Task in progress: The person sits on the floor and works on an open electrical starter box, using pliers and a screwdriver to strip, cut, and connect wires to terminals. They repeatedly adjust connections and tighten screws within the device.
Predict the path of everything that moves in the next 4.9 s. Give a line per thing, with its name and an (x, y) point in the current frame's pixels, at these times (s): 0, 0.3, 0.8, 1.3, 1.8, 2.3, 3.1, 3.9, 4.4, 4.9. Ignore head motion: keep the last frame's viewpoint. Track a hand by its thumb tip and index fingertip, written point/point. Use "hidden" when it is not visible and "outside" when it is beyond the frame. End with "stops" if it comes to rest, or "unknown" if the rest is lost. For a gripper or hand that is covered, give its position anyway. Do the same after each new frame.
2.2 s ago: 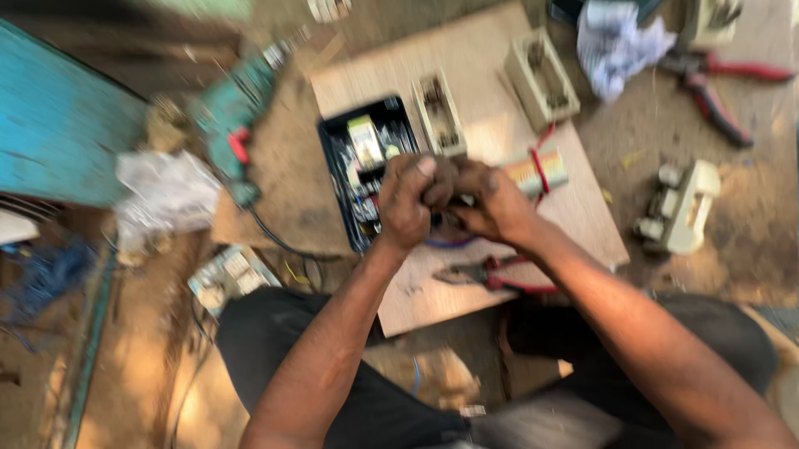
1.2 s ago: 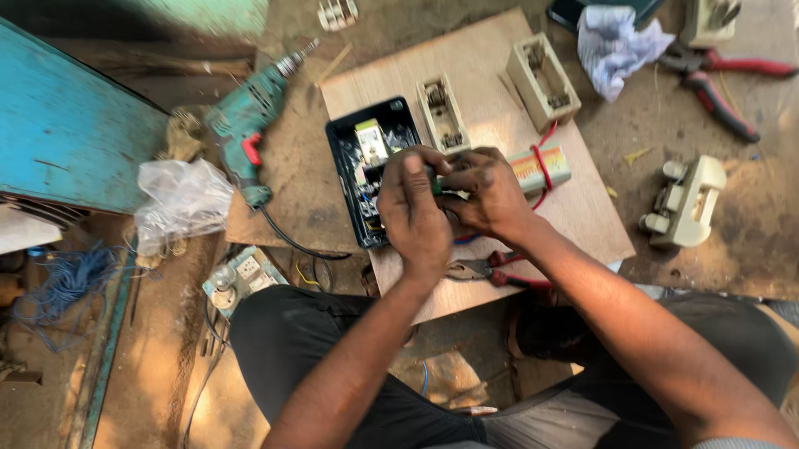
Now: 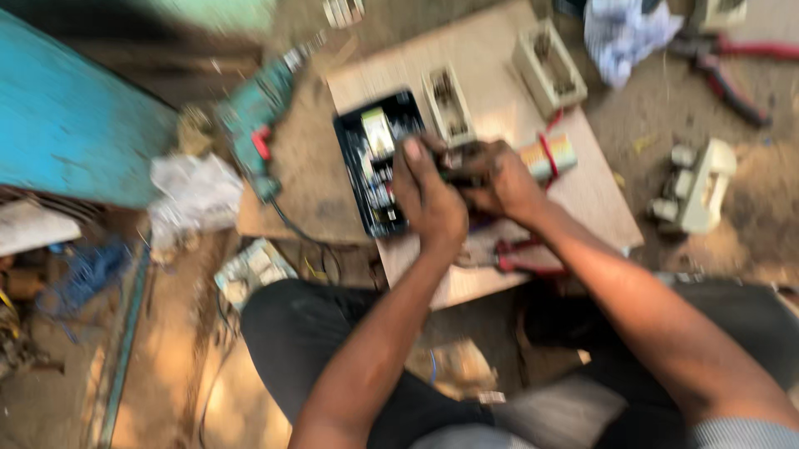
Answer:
green-handled screwdriver: (449, 177) (457, 189) (439, 178) (443, 187) hidden hidden hidden (444, 192) hidden hidden
left hand: (408, 155)/(431, 163) (423, 151)/(439, 158) (392, 160)/(424, 177) (419, 164)/(413, 146) (417, 172)/(411, 207) (422, 156)/(428, 155) (430, 170)/(432, 173) (397, 162)/(419, 180) (397, 180)/(419, 195) (516, 128)/(516, 135)
right hand: (457, 198)/(447, 177) (456, 198)/(451, 178) (477, 163)/(452, 173) (447, 202)/(442, 182) (443, 211)/(441, 196) (447, 208)/(452, 190) (444, 215)/(440, 203) (449, 200)/(442, 183) (439, 219)/(434, 201) (510, 167)/(512, 151)

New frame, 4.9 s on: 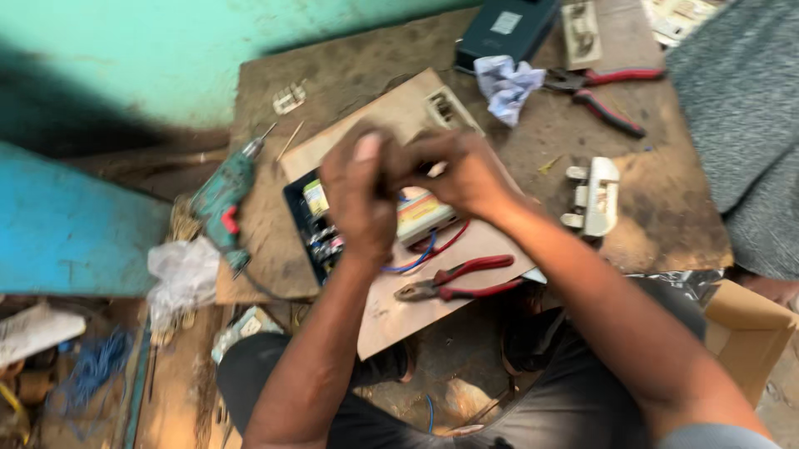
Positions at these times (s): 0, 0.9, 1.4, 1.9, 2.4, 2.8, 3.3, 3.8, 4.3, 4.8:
green-handled screwdriver: hidden hidden hidden hidden (272, 138) (274, 156) (276, 168) (271, 183) stops
plywood board with mounted starter box and fuse holders: (409, 215) (409, 215) (409, 215) (409, 215) (410, 215) (422, 205) (418, 199) stops
left hand: (369, 159)/(384, 164) (556, 75)/(554, 102) (552, 73)/(548, 88) (552, 76)/(534, 110) (260, 142)/(273, 168) (262, 150)/(264, 160) (286, 163)/(283, 164) (353, 259)/(348, 249) (389, 272)/(376, 263) (392, 268)/(384, 265)
right hand: (413, 191)/(412, 177) (514, 157)/(514, 157) (511, 154)/(513, 156) (498, 161)/(502, 147) (451, 234)/(425, 193) (463, 220)/(431, 192) (434, 278)/(419, 256) (424, 266)/(416, 252) (444, 282)/(424, 255) (449, 283)/(423, 258)

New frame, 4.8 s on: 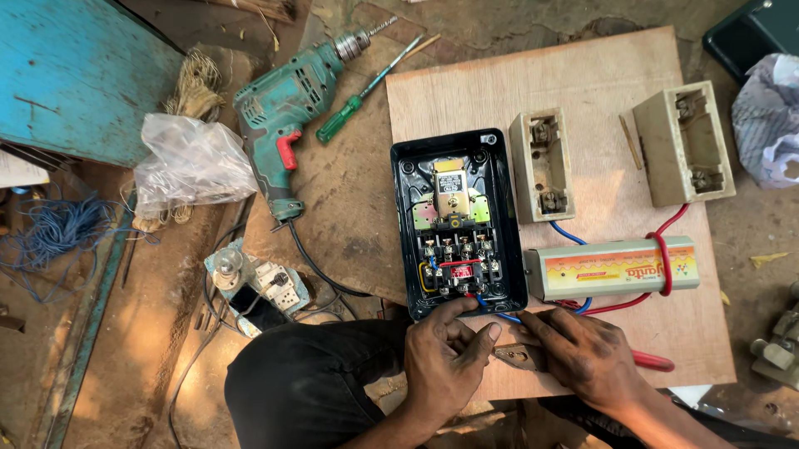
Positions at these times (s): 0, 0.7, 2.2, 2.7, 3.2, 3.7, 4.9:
left hand: (494, 329)/(476, 305) (483, 327)/(471, 307) (492, 337)/(480, 304) (503, 341)/(492, 291) (482, 336)/(472, 313) (469, 352)/(476, 306) (522, 329)/(507, 309)
right hand: (544, 355)/(528, 316) (532, 346)/(521, 311) (521, 306)/(534, 261) (503, 300)/(511, 241) (493, 305)/(510, 235) (487, 304)/(502, 279) (556, 335)/(553, 302)

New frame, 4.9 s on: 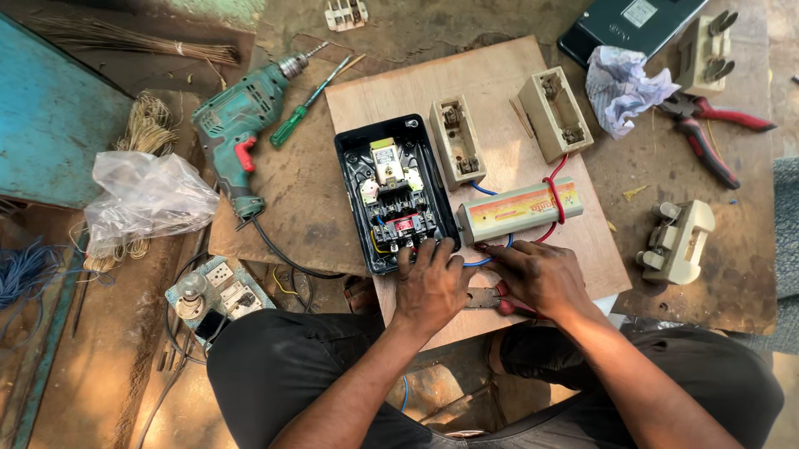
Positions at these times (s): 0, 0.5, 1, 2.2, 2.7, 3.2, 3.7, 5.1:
green-handled screwdriver: (298, 114) (298, 114) (298, 114) (298, 114) (298, 114) (298, 114) (298, 114) (283, 163)
red-handled pliers: (502, 298) (502, 298) (508, 301) (472, 298) (479, 317) (487, 301) (481, 273) (427, 356)
left hand: (470, 278)/(455, 264) (460, 279)/(455, 271) (369, 235)/(360, 237) (382, 184)/(380, 186) (385, 184)/(382, 184) (385, 192)/(390, 193) (386, 190)/(390, 190) (294, 189)/(284, 181)
right hand: (496, 275)/(490, 248) (493, 271)/(491, 252) (561, 328)/(542, 303) (539, 345)/(461, 316) (551, 385)/(489, 334) (563, 374)/(550, 350) (552, 307)/(476, 293) (520, 351)/(531, 332)

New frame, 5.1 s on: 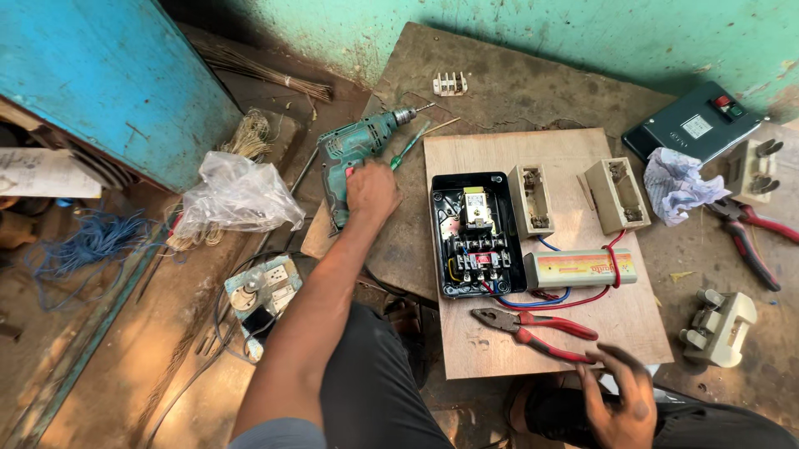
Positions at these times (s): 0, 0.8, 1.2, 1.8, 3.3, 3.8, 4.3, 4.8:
green-handled screwdriver: (396, 162) outside (474, 439) (474, 436) (513, 414) (519, 408) (419, 293) (511, 209)
left hand: (390, 188)/(383, 180) outside outside/(480, 422) (481, 448)/(487, 430) (517, 433)/(505, 406) (525, 426)/(522, 393) (416, 279)/(416, 270) (511, 218)/(536, 230)
right hand: (578, 367)/(592, 351) outside/(567, 443) outside (583, 419)/(569, 408) (755, 384)/(691, 412) (732, 389)/(673, 398) (540, 309)/(517, 311) (500, 263)/(501, 246)

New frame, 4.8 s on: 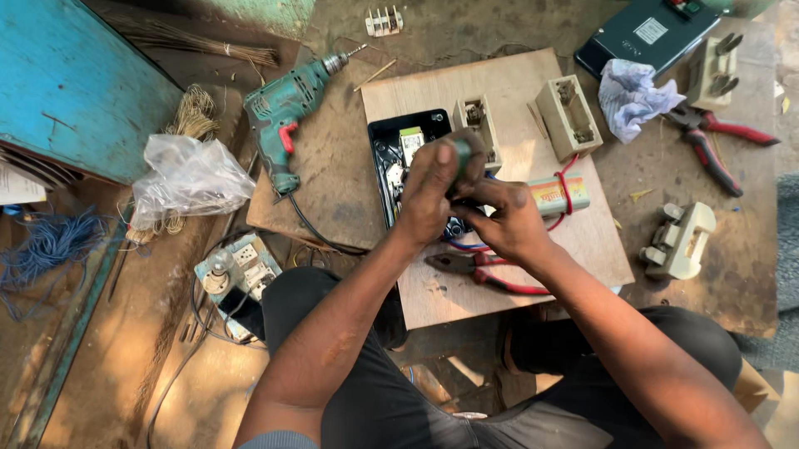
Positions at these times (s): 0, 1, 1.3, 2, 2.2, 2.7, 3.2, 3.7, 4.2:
green-handled screwdriver: (459, 155) (469, 164) (471, 158) (478, 144) hidden hidden hidden hidden hidden
red-handled pliers: (479, 267) (479, 267) (479, 267) (479, 267) (483, 263) (523, 280) (503, 217) (500, 224) (493, 225)
left hand: (440, 157)/(477, 169) (468, 122)/(487, 158) (473, 127)/(485, 142) (489, 149)/(497, 145) (479, 147)/(494, 152) (483, 141)/(495, 159) (472, 151)/(491, 160) (460, 166)/(481, 175) (431, 140)/(451, 153)
right hand: (460, 213)/(458, 196) (465, 206)/(467, 197) (459, 197)/(473, 196) (533, 291)/(530, 264) (535, 294)/(520, 261) (580, 328)/(548, 308) (572, 238)/(519, 223) (557, 244)/(551, 238) (546, 245)/(544, 240)

